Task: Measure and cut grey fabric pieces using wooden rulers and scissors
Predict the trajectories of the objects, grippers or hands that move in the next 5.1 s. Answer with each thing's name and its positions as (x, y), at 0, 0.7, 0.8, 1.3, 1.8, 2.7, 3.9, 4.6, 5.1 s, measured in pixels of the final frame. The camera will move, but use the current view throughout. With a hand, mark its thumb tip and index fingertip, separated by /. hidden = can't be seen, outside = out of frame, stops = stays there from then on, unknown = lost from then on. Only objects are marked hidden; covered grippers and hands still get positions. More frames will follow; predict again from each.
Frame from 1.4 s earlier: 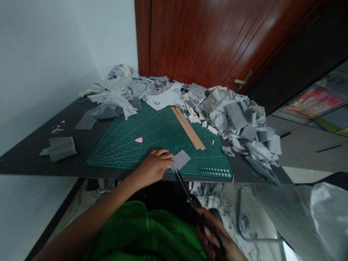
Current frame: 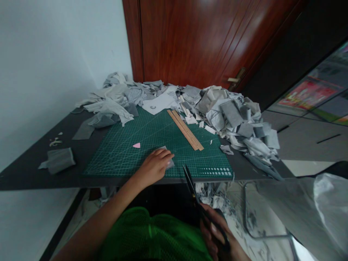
black tailor's scissors: (198, 204) (191, 194) (190, 192) (192, 192) (184, 198) (185, 201) stops
small grey fabric rectangle: (166, 158) (165, 162) (165, 163) (165, 169) (161, 174) stops
left hand: (168, 163)/(176, 158) (167, 155)/(162, 159) (167, 154)/(162, 156) (171, 164)/(173, 164) (172, 171)/(170, 171) (173, 173)/(169, 169) stops
right hand: (213, 224)/(198, 206) (197, 212)/(188, 192) (193, 208)/(187, 188) (197, 208)/(191, 191) (194, 213)/(184, 202) (193, 215)/(183, 202) (194, 219)/(183, 200) stops

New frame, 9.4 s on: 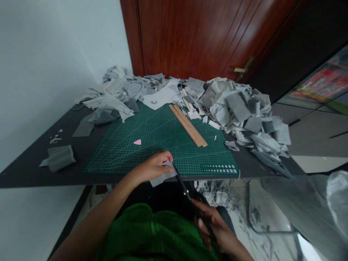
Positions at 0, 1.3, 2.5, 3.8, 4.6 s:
right hand: (200, 220)/(185, 199) (199, 218)/(185, 198) (196, 216)/(184, 197) stops

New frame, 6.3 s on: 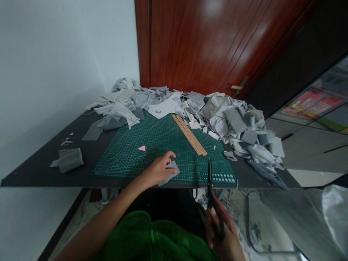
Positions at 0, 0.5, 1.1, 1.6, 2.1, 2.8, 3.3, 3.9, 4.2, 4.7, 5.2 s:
black tailor's scissors: (211, 196) (192, 197) (221, 174) (201, 124) (204, 128) stops
small grey fabric rectangle: (169, 173) (165, 161) hidden hidden (175, 134) (176, 139) (176, 141) (176, 142) (176, 142) (176, 136) (173, 135)
left hand: (176, 170)/(175, 161) (169, 160)/(170, 160) (173, 167)/(176, 156) (174, 165)/(175, 150) (177, 135)/(176, 127) (170, 134)/(174, 131) (175, 141)/(176, 133) (176, 144)/(174, 129) (175, 145)/(174, 128) (176, 132)/(174, 134) (172, 126)/(171, 129)
right hand: (210, 208)/(208, 195) (198, 208)/(192, 200) (216, 189)/(220, 175) (202, 132)/(202, 128) (196, 132)/(193, 128) (178, 140)/(177, 136) (179, 134)/(179, 129) (180, 133)/(179, 132) (178, 135)/(176, 136) (182, 131)/(179, 131) (180, 140)/(172, 138)

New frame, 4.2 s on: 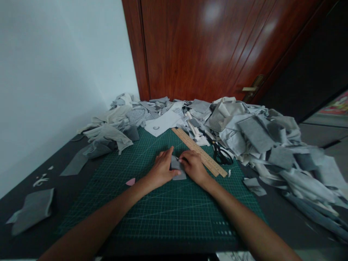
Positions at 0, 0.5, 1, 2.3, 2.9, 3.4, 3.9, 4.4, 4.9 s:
small grey fabric rectangle: (178, 167) (176, 163) (172, 161) (176, 160) (178, 162) (178, 162) (177, 162) (178, 163) (175, 159)
left hand: (177, 171)/(175, 148) (176, 157)/(175, 158) (170, 150)/(170, 152) (176, 157)/(176, 161) (178, 159)/(175, 165) (178, 159)/(177, 157) (178, 159)/(177, 158) (177, 159)/(176, 160) (175, 155)/(172, 157)
right hand: (181, 159)/(178, 160) (183, 156)/(180, 157) (182, 166)/(172, 165) (182, 155)/(181, 161) (181, 156)/(181, 158) (181, 155)/(180, 159) (181, 156)/(180, 159) (182, 156)/(181, 161) (187, 156)/(182, 145)

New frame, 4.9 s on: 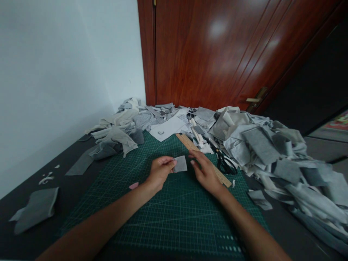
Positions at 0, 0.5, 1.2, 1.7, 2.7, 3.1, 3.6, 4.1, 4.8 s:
small grey fabric rectangle: (180, 165) (183, 172) (183, 170) (182, 168) (181, 164) (180, 163) (182, 171) stops
left hand: (180, 161)/(177, 163) (185, 169)/(182, 164) (184, 165)/(183, 167) (183, 163)/(180, 165) (182, 161)/(187, 169) (181, 161)/(182, 165) (186, 164)/(186, 170) (187, 167)/(186, 167) (185, 165)/(184, 169)
right hand: (192, 163)/(188, 152) (185, 171)/(177, 171) (182, 168)/(180, 169) (186, 164)/(184, 167) (187, 170)/(181, 169) (179, 176)/(175, 173) (186, 164)/(185, 167) stops

